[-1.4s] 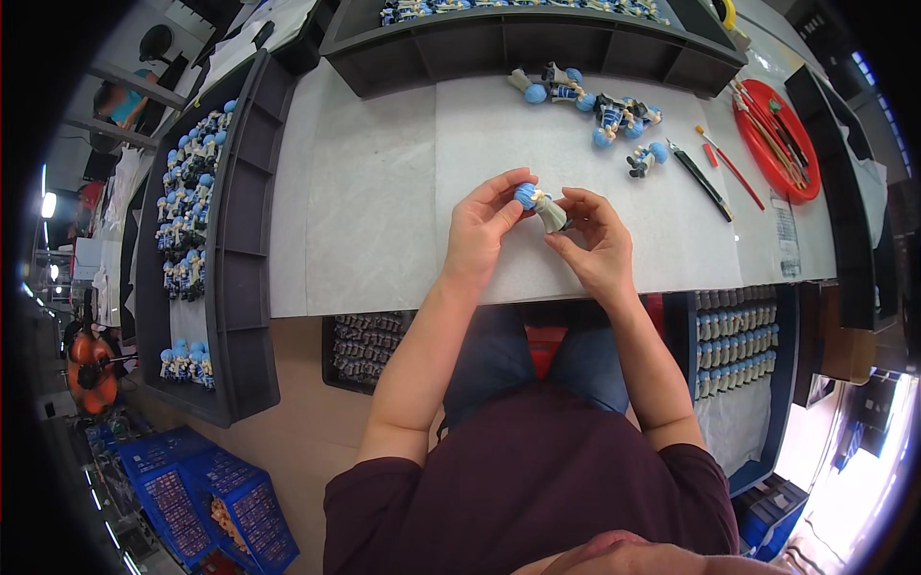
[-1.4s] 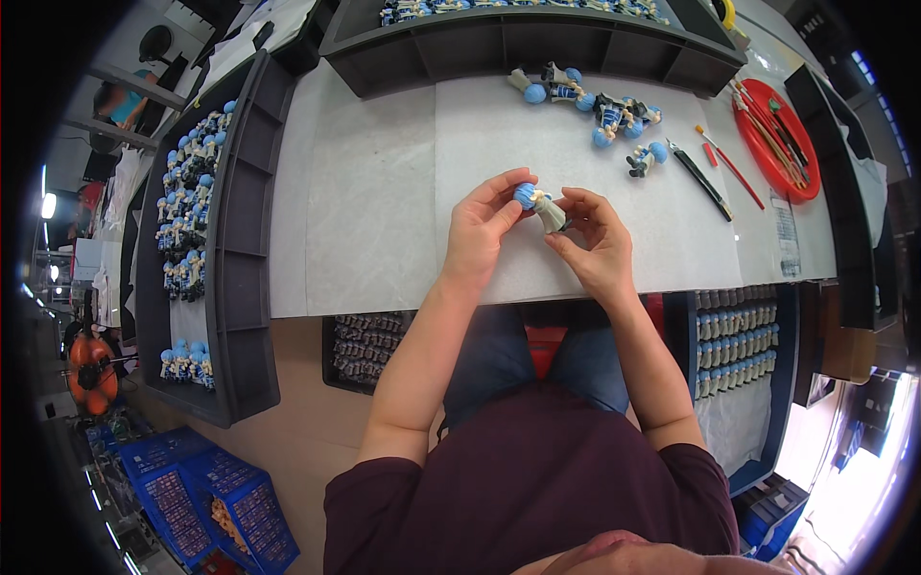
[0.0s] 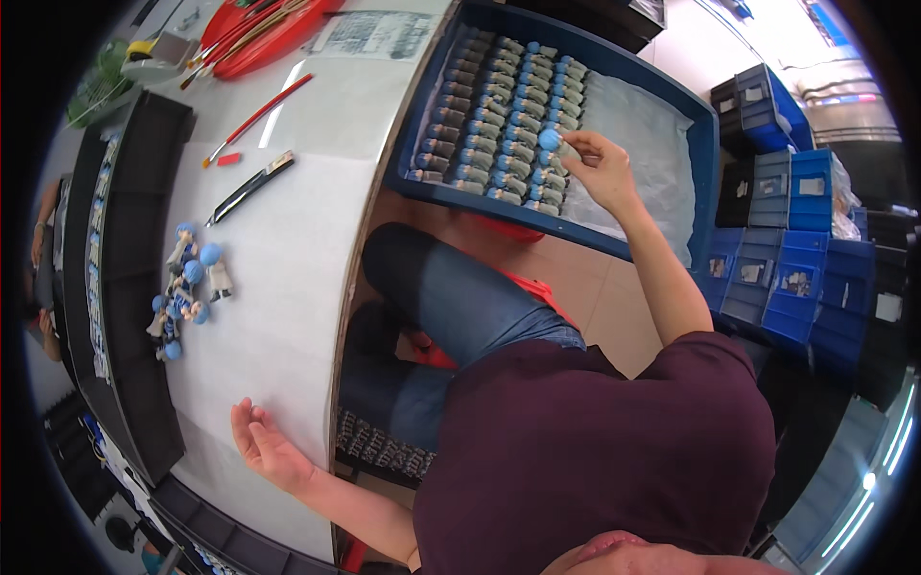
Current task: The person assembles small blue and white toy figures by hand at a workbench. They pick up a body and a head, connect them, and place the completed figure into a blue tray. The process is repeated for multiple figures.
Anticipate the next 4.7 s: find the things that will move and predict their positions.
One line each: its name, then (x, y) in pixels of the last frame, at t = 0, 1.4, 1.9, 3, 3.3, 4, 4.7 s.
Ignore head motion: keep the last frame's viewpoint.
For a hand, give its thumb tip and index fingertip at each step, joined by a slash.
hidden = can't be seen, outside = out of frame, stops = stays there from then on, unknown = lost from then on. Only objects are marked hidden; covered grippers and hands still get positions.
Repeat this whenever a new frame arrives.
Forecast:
blue-haired toy figure: (558, 147) hidden (578, 186) hidden hidden hidden hidden
blue-haired toy figure: (186, 302) (186, 302) (186, 302) (276, 366) stops
left hand: (251, 423)/(235, 406) (266, 399)/(251, 389) (211, 316)/(194, 321) (236, 418)/(236, 395) stops
right hand: (562, 162)/(561, 140) (591, 217)/(585, 211) (585, 188)/(578, 176) (255, 395)/(248, 390) (265, 393)/(253, 385) (277, 411)/(252, 391) (284, 405)/(251, 387)

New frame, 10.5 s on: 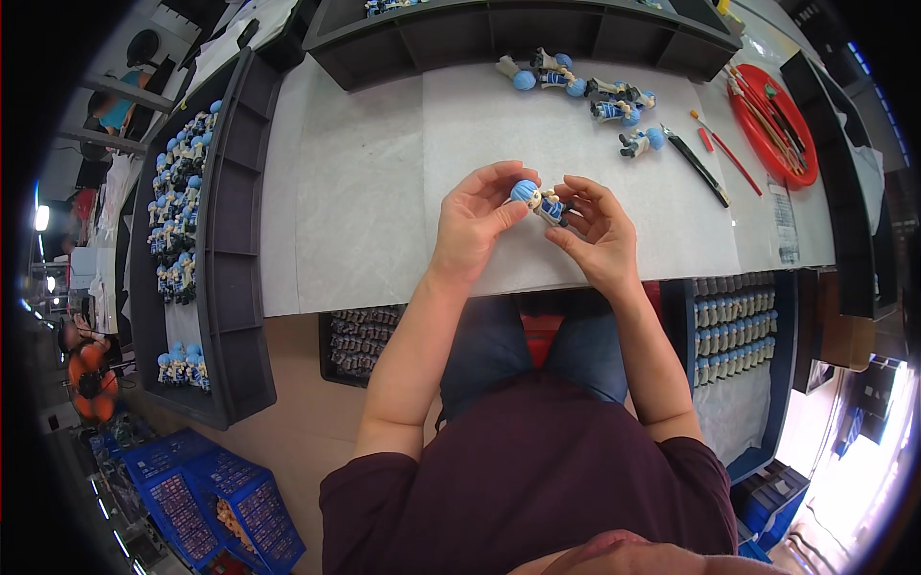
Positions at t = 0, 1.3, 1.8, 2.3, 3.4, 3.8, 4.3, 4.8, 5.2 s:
blue-haired toy figure: (540, 203) (736, 352) (682, 398) hidden hidden hidden hidden hidden hidden
blue-haired toy figure: (517, 73) (517, 73) (517, 73) (517, 73) (585, 212) (588, 210) stops
left hand: (525, 208)/(520, 165) (502, 196)/(506, 181) (491, 189)/(496, 177) (550, 179)/(553, 156) (598, 229)/(599, 205) stops
right hand: (549, 234)/(565, 178) (730, 364)/(739, 359) (680, 407)/(687, 406) (714, 387)/(723, 380) (573, 368)/(573, 279) (359, 549)/(266, 503) (373, 528)/(281, 484) (377, 530)/(280, 482) (394, 497)/(306, 442)

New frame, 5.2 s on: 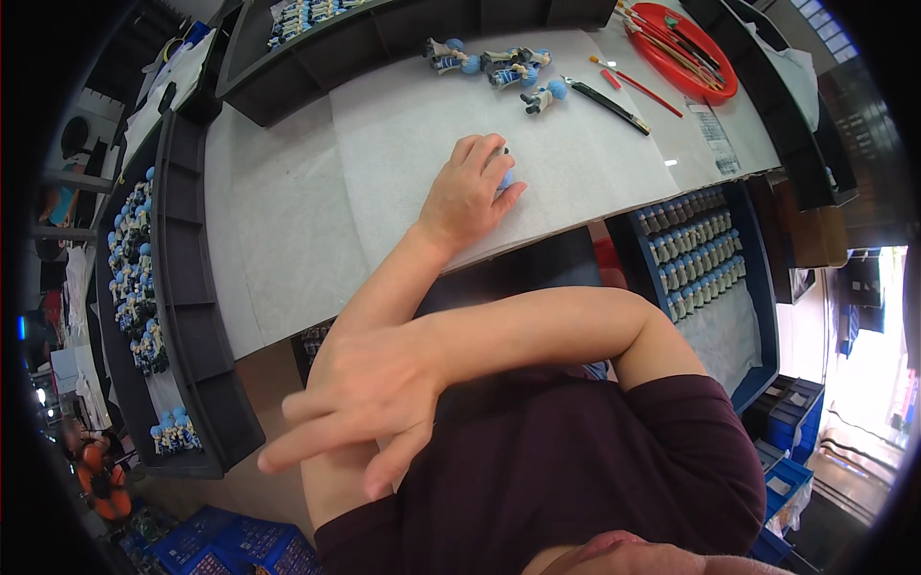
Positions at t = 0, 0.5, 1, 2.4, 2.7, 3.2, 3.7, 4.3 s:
blue-haired toy figure: (505, 168) (477, 174) (489, 175) stops
left hand: (513, 187)/(506, 164) (509, 193)/(471, 164) (495, 199)/(475, 182) (507, 200)/(497, 183) stops
right hand: (377, 488)/(277, 449) (601, 71)/(604, 59) (571, 125)/(555, 121) (493, 163)/(475, 140) (491, 154)/(473, 135) (493, 148)/(488, 139) (494, 148)/(490, 143) (498, 138)/(494, 135)

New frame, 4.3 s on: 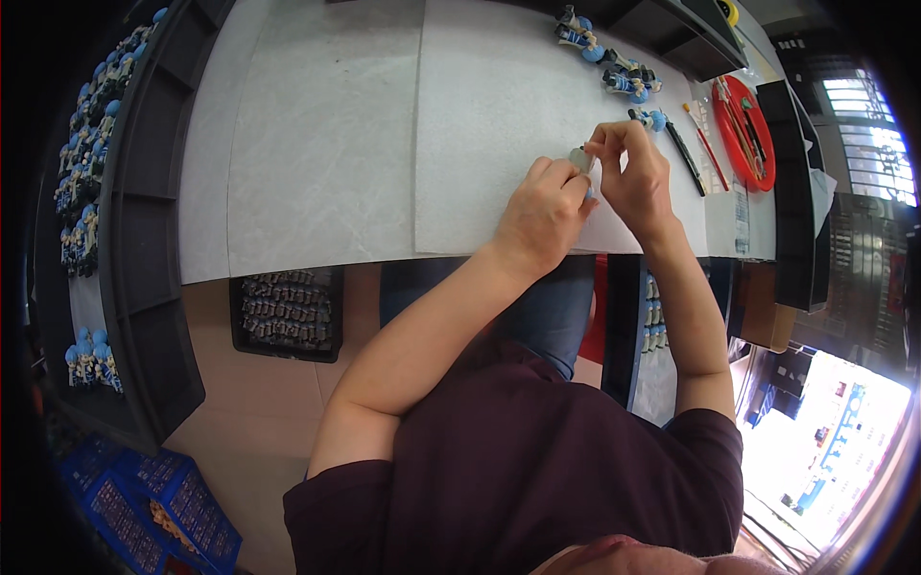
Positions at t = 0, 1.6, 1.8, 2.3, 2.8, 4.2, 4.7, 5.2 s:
blue-haired toy figure: (583, 170) (584, 168) (583, 169) (583, 168) (582, 167) (555, 153) stops
left hand: (592, 202)/(590, 182) (592, 203)/(591, 183) (592, 202)/(591, 182) (590, 204)/(589, 185) (592, 205)/(587, 187) (535, 133)/(545, 118) (545, 140)/(550, 122) (532, 131)/(541, 119)
right hand: (604, 140)/(611, 138) (599, 147)/(612, 151) (601, 155)/(615, 161) (608, 141)/(620, 145) (623, 120)/(634, 122) (558, 182)/(567, 139) (563, 187)/(569, 141) (557, 194)/(569, 142)

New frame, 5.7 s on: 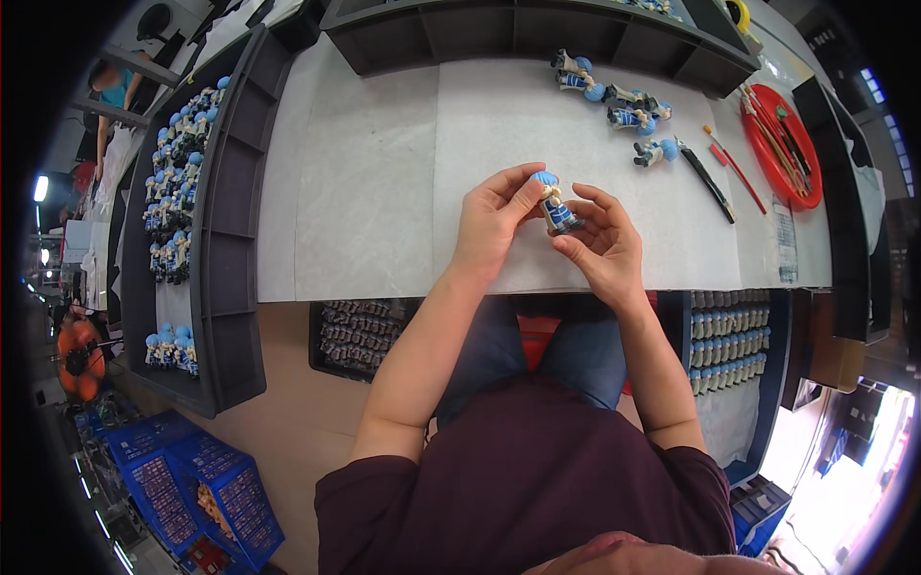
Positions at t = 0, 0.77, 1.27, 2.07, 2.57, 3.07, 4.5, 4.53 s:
blue-haired toy figure: (554, 203) (555, 197) (558, 203) (745, 375) (685, 408) hidden hidden hidden
blue-haired toy figure: (580, 83) (580, 83) (580, 83) (580, 83) (580, 83) (580, 83) (553, 203) (552, 203)
left hand: (531, 179)/(544, 167) (534, 189)/(539, 159) (535, 196)/(538, 162) (502, 194)/(514, 167) (505, 190)/(516, 167) (550, 221)/(560, 202) (526, 176)/(541, 160) (526, 177)/(542, 160)
right hand: (556, 240)/(574, 188) (564, 232)/(587, 181) (558, 234)/(585, 184) (732, 376)/(745, 373) (679, 413)/(689, 410) (744, 345)/(752, 338) (583, 219)/(569, 203) (583, 219)/(569, 204)

